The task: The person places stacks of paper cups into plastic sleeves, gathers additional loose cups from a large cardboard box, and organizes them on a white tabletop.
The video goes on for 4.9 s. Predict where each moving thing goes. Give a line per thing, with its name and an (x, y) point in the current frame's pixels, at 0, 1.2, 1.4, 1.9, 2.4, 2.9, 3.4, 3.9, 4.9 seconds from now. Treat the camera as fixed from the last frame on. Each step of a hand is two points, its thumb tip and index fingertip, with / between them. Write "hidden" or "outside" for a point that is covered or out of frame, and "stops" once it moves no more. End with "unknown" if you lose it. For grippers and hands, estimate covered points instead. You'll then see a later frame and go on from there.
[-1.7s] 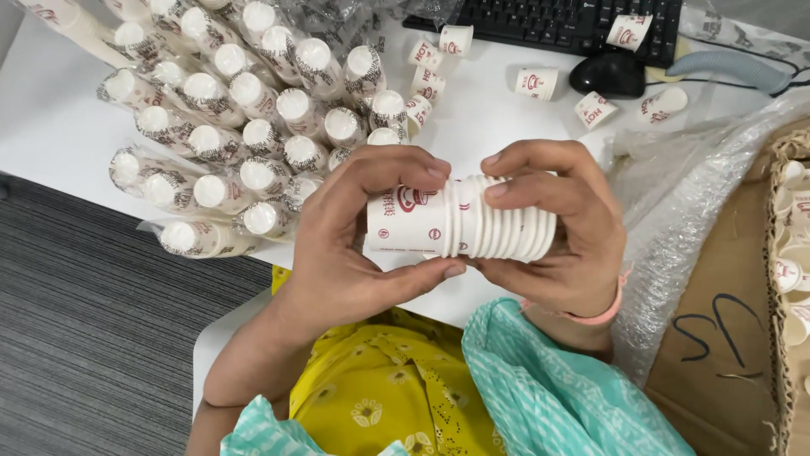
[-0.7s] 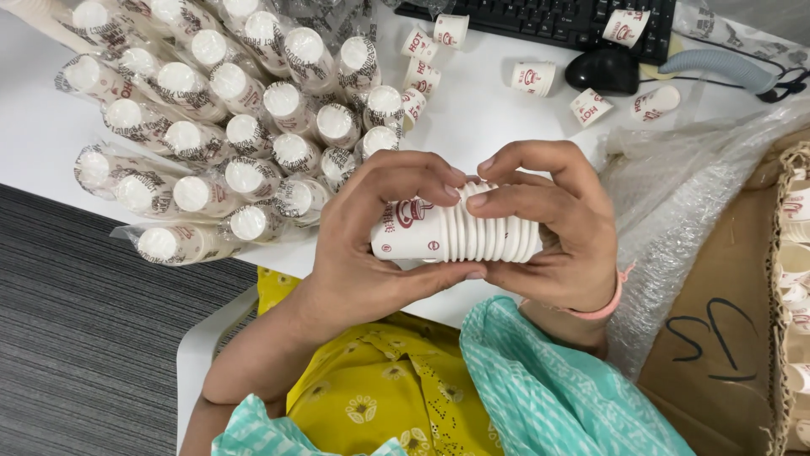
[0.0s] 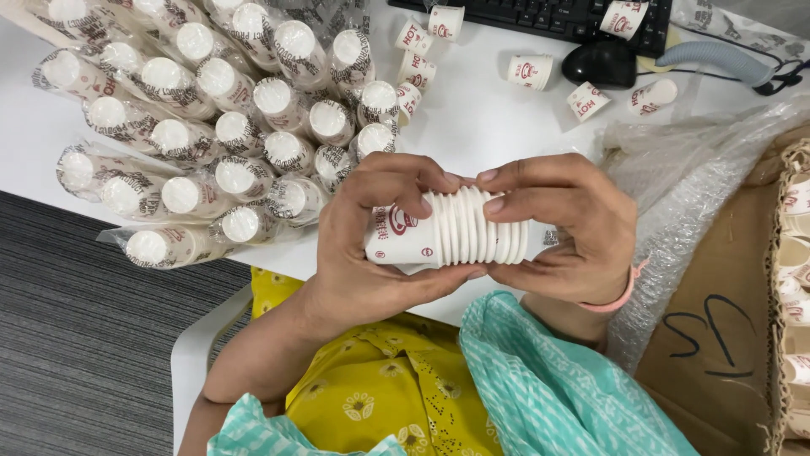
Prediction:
tall stack of paper cups: (445, 228) (461, 202) (472, 173) (455, 151) (444, 158) stops
short stack of paper cups: hidden hidden hidden (435, 242) (411, 230) (404, 238) (401, 230) (407, 235) (406, 236)
left hand: (476, 273)/(420, 209) (476, 255)/(417, 182) (450, 216)/(417, 146) (462, 257)/(423, 170) (425, 255)/(411, 213) (412, 255)/(405, 195) (411, 262)/(391, 200) (414, 266)/(392, 214) (412, 258)/(386, 211)
right hand: (472, 257)/(503, 202) (485, 230)/(514, 183) (474, 201)/(473, 133) (459, 183)/(433, 139) (484, 150)/(486, 80) (436, 280)/(400, 230) (438, 246)/(420, 224) (472, 148)/(454, 115) (434, 257)/(388, 225)

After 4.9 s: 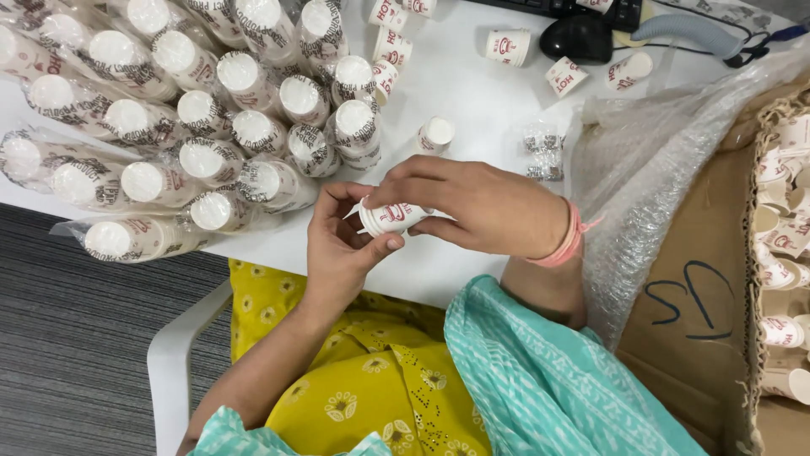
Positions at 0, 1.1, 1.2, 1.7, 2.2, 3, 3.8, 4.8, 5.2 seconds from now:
tall stack of paper cups: (433, 137) (433, 137) (433, 137) (433, 137) (433, 137) (433, 137) (433, 137) (461, 101) (435, 114)
short stack of paper cups: (392, 215) (392, 214) (376, 207) (380, 207) (456, 113) hidden hidden hidden hidden
white paper cup with red print: (383, 77) (383, 77) (383, 77) (383, 77) (383, 77) (399, 73) (465, 128) hidden hidden
white paper cup with red print: (392, 48) (392, 48) (392, 48) (392, 48) (392, 48) (392, 48) (392, 48) (453, 69) (465, 79)
left hand: (398, 239)/(368, 192) (391, 236)/(369, 193) (387, 228)/(361, 191) (389, 230)/(356, 188) (416, 208)/(399, 161) (423, 151)/(397, 91) (419, 167)/(417, 136) (434, 93)/(423, 82) (441, 104)/(419, 108)
right hand: (422, 236)/(374, 204) (435, 231)/(388, 190) (443, 218)/(419, 163) (455, 177)/(434, 91) (461, 132)/(452, 85) (475, 171)/(449, 106) (452, 153)/(444, 122) (467, 122)/(470, 61) (472, 104)/(474, 55)

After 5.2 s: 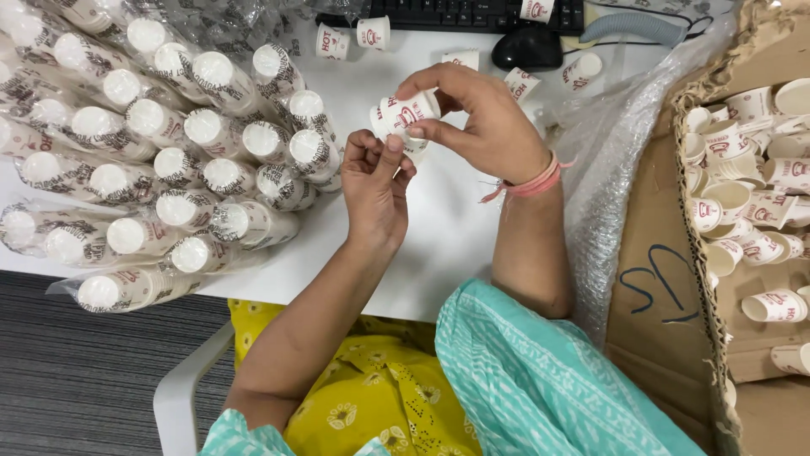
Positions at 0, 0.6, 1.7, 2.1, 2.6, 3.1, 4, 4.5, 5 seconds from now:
tall stack of paper cups: (413, 147) (413, 147) (413, 147) (413, 147) (413, 147) (415, 143) (335, 171) stops
white paper cup with red print: (402, 117) (376, 193) hidden hidden hidden hidden hidden hidden hidden
white paper cup with red print: (333, 43) (333, 43) (337, 48) (338, 49) (470, 45) (420, 133) hidden hidden hidden
white paper cup with red print: (461, 61) (461, 61) (461, 61) (461, 61) (461, 61) (461, 61) (436, 113) (413, 137) (387, 163)
left hand: (392, 139)/(375, 145) (362, 204)/(351, 209) (357, 18)/(354, 12) (339, 54)/(323, 41) (439, 37)/(451, 30) (422, 166)/(387, 106) (422, 180)/(373, 129) (378, 180)/(319, 114) (371, 193)/(336, 147)
right hand: (412, 138)/(405, 95) (409, 185)/(377, 119) (449, 163)/(434, 85) (460, 157)/(451, 80) (469, 76)/(521, 5) (427, 148)/(394, 120) (429, 116)/(416, 65) (394, 160)/(418, 109) (422, 96)/(450, 52)

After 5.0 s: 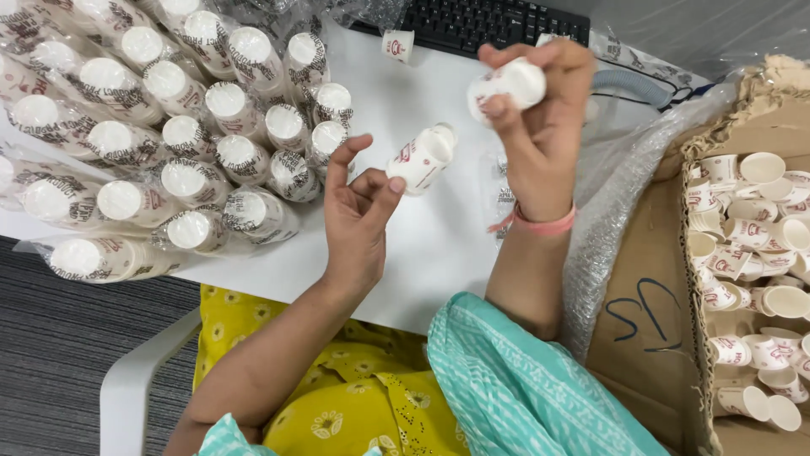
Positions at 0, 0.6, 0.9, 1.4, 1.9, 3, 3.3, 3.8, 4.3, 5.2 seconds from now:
tall stack of paper cups: (439, 139) (439, 139) (439, 139) (439, 139) (439, 139) (443, 162) (439, 181) (422, 219) (489, 208) (489, 208)
white paper cup with red print: (418, 162) (416, 194) (421, 189) (410, 188) (478, 125) hidden hidden hidden hidden hidden
white paper cup with red print: (527, 119) (527, 119) (527, 119) (527, 119) hidden (458, 146) hidden hidden hidden hidden
clear printed plastic sleeve: (502, 196) (502, 196) (502, 196) (502, 196) (502, 196) (502, 196) (502, 200) (502, 203) (523, 273) (554, 309)
left hand: (405, 187)/(374, 138) (404, 212)/(384, 193) (402, 209)/(378, 188) (392, 203)/(374, 190) (410, 188)/(390, 167) (416, 206)/(403, 176) (425, 216)/(391, 160) (421, 247)/(408, 185) (430, 295)/(437, 224) (402, 310)/(389, 311)
right hand: (494, 100)/(526, 67) (447, 154)/(429, 125) (441, 206)/(412, 164) (452, 160)/(428, 125) (468, 156)/(459, 115) (452, 158)/(451, 129) (435, 194)/(430, 163) (480, 238)/(482, 220) (525, 282)/(528, 294) (464, 292)/(463, 285)

